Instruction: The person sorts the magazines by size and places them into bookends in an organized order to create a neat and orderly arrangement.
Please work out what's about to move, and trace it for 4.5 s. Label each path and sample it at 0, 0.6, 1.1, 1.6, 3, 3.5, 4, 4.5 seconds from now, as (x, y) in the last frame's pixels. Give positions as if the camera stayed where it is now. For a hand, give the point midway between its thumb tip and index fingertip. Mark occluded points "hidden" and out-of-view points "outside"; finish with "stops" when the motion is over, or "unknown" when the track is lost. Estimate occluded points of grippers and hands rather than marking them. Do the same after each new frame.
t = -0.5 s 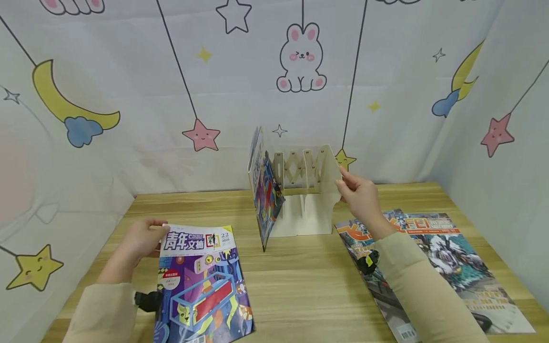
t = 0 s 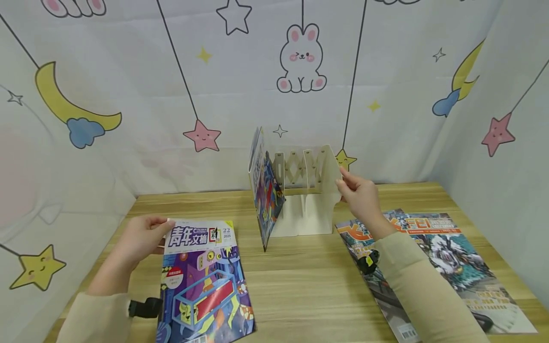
purple illustrated magazine with white title band: (204, 280) (207, 279) (209, 278) (211, 281) (223, 296) (233, 293) (244, 275) (248, 260)
left hand: (173, 220) (182, 218) (190, 222) (192, 225) (201, 249) (205, 241) (211, 225) (213, 214)

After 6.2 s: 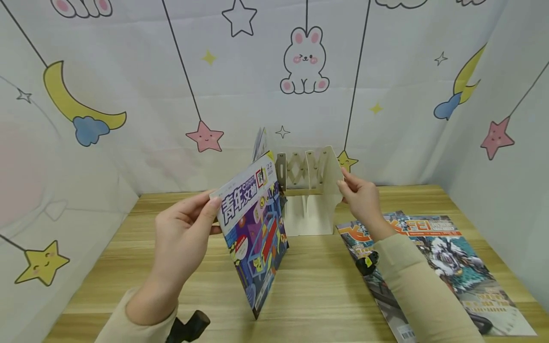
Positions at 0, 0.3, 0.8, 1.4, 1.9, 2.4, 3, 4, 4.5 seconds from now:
purple illustrated magazine with white title band: (256, 232) (259, 225) (261, 217) (262, 207) (264, 203) (266, 198) (265, 199) (265, 192) (269, 185)
left hand: (219, 194) (220, 190) (222, 183) (230, 174) (237, 171) (241, 167) (238, 161) (237, 155) (244, 149)

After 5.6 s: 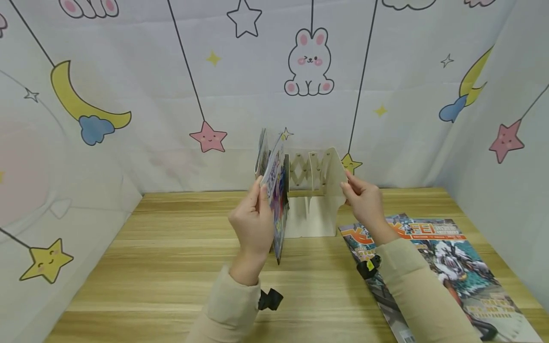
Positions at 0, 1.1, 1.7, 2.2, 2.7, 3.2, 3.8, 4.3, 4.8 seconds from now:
left hand: (259, 179) (268, 224) (264, 242) (265, 242) (269, 239) (266, 239) (254, 194) (256, 181) (258, 175)

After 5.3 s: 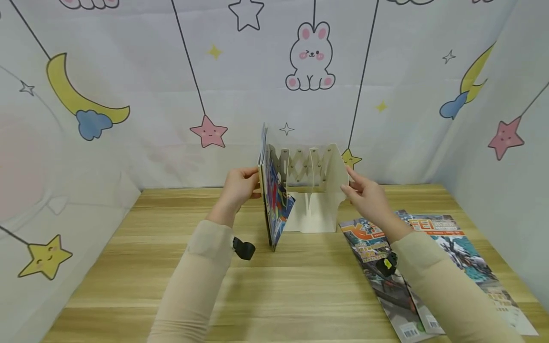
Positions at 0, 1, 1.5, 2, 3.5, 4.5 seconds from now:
magazine with dark purple back cover: (388, 280) (390, 280) (390, 280) (395, 278) (398, 269) (405, 267)
right hand: (337, 175) (351, 257) (353, 259) (352, 248) (381, 236) (393, 235)

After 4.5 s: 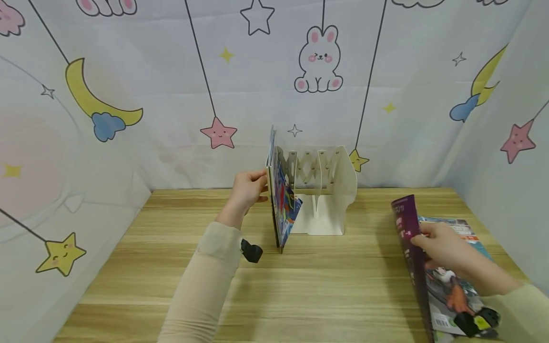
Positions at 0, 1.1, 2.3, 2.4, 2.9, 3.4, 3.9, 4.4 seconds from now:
magazine with dark purple back cover: (415, 264) (413, 257) (410, 253) (409, 253) (409, 243) (410, 238) (403, 232) (393, 231)
right hand: (401, 233) (403, 227) (406, 227) (406, 227) (407, 217) (408, 218) (408, 217) (400, 218)

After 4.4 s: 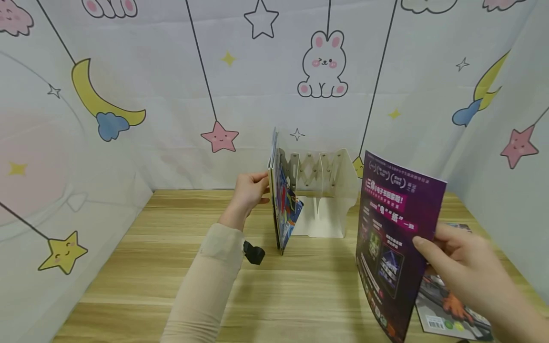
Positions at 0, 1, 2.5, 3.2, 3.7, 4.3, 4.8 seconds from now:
magazine with dark purple back cover: (394, 241) (376, 239) (351, 213) (344, 204) (340, 200) (338, 194) (336, 191)
right hand: (401, 228) (387, 228) (358, 221) (348, 218) (341, 215) (337, 207) (336, 203)

